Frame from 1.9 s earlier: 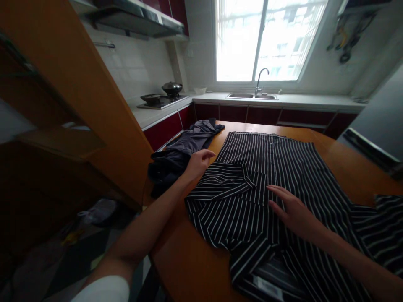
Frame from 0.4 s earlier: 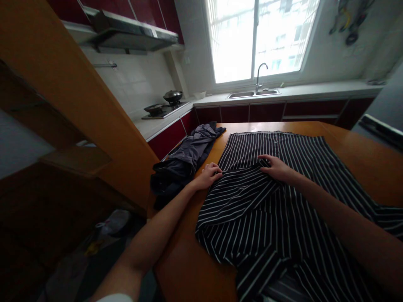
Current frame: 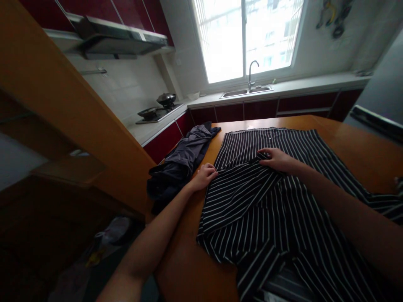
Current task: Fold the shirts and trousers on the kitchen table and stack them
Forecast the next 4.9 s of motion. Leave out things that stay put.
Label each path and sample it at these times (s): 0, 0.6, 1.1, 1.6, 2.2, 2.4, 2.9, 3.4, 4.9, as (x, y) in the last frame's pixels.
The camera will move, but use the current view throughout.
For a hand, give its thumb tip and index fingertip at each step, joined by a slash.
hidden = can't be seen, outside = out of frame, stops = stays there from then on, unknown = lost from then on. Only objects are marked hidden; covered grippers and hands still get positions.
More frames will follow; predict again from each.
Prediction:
black shirt with white stripes: (283, 195) (284, 193) (287, 194) (286, 195) (284, 195) (283, 195) (281, 195) (280, 195) (275, 197)
left hand: (218, 173)/(216, 178) (235, 192)/(242, 181) (234, 221)/(243, 198) (207, 235)/(215, 237) (221, 175)/(221, 175) (219, 174)/(217, 176) (228, 179)/(234, 172) (237, 191)/(233, 175) (226, 136)/(225, 136)
right hand: (260, 162)/(256, 153) (262, 164)/(260, 159) (245, 172)/(243, 164) (259, 161)/(260, 158) (261, 163)/(263, 166) (262, 162)/(263, 164) (262, 160)/(259, 158) (246, 174)/(248, 164) (257, 161)/(260, 157)

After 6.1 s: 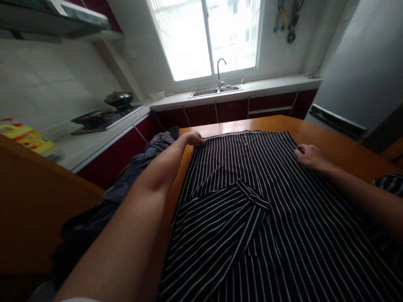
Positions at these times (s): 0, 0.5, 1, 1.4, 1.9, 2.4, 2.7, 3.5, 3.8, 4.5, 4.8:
black shirt with white stripes: (268, 216) (266, 216) (265, 215) (263, 214) (264, 213) (263, 212) (262, 212) (259, 206) (263, 211) (262, 213) (261, 215)
left hand: (205, 144)/(200, 144) (198, 137)/(196, 136) (195, 139)/(194, 134) (197, 152)/(195, 149) (196, 151)/(194, 149) (198, 147)/(195, 144) (195, 147)/(196, 144) (187, 178)/(185, 181) (185, 180)/(183, 177) (203, 205)/(206, 195) (196, 206)/(197, 199)
right hand: (294, 149)/(297, 148) (293, 152)/(293, 149) (291, 154)/(293, 150) (289, 150)/(289, 150) (287, 152)/(286, 152) (285, 163)/(284, 156) (297, 157)/(297, 154) (269, 182)/(264, 179) (255, 203)/(248, 196) (250, 216)/(240, 196) (250, 215)/(241, 197)

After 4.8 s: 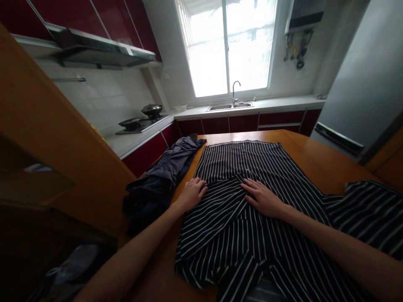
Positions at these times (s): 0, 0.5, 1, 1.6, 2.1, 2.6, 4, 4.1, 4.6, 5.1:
left hand: (207, 187)/(208, 183) (222, 204)/(226, 189) (221, 200)/(223, 187) (232, 234)/(240, 202) (231, 229)/(242, 210) (231, 225)/(242, 209) (230, 224)/(241, 209) (230, 224)/(242, 209) (232, 235)/(245, 214) (232, 236)/(246, 217)
right hand: (246, 197)/(240, 185) (250, 189)/(243, 186) (250, 193)/(243, 188) (250, 192)/(243, 188) (250, 192)/(243, 187) (250, 192)/(243, 187) (250, 192)/(243, 187) (250, 192)/(243, 187) (250, 192)/(243, 187) (255, 190)/(243, 186)

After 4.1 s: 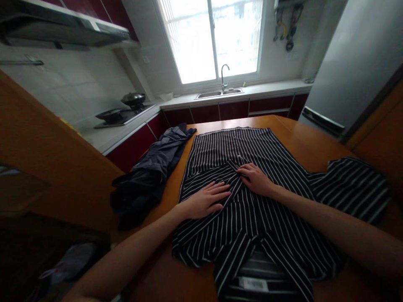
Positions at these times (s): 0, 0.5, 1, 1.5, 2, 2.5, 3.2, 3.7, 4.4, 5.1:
left hand: (224, 208)/(234, 194) (225, 218)/(237, 198) (225, 219)/(238, 200) unknown

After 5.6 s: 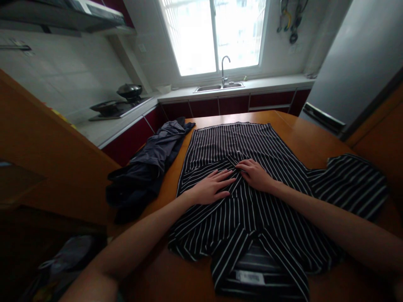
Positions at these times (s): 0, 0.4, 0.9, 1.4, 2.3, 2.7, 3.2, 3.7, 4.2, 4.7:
left hand: (230, 195)/(238, 180) (230, 195)/(238, 179) (230, 193)/(236, 177) (230, 193)/(235, 173) (222, 178)/(222, 168) unknown
right hand: (242, 172)/(234, 168) (242, 171)/(234, 168) (239, 173)/(234, 168) (240, 173)/(234, 168) (235, 180)/(229, 169) (235, 180)/(229, 170) (235, 179)/(229, 170) (235, 179)/(229, 170) (240, 177)/(230, 169) (241, 177)/(229, 170)

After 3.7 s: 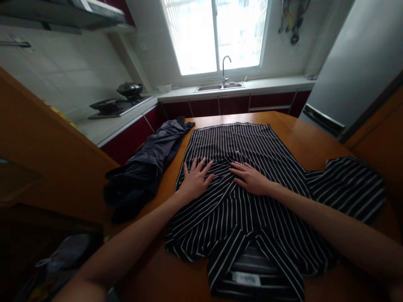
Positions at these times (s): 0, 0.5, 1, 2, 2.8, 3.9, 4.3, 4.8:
left hand: (214, 176)/(213, 162) (230, 212)/(243, 192) unknown
right hand: (234, 180)/(227, 170) (239, 178)/(228, 170) (239, 178)/(228, 170) (238, 178)/(228, 170) (238, 178)/(228, 170) (286, 152)/(281, 144) (377, 189)/(388, 202) (365, 187)/(373, 190)

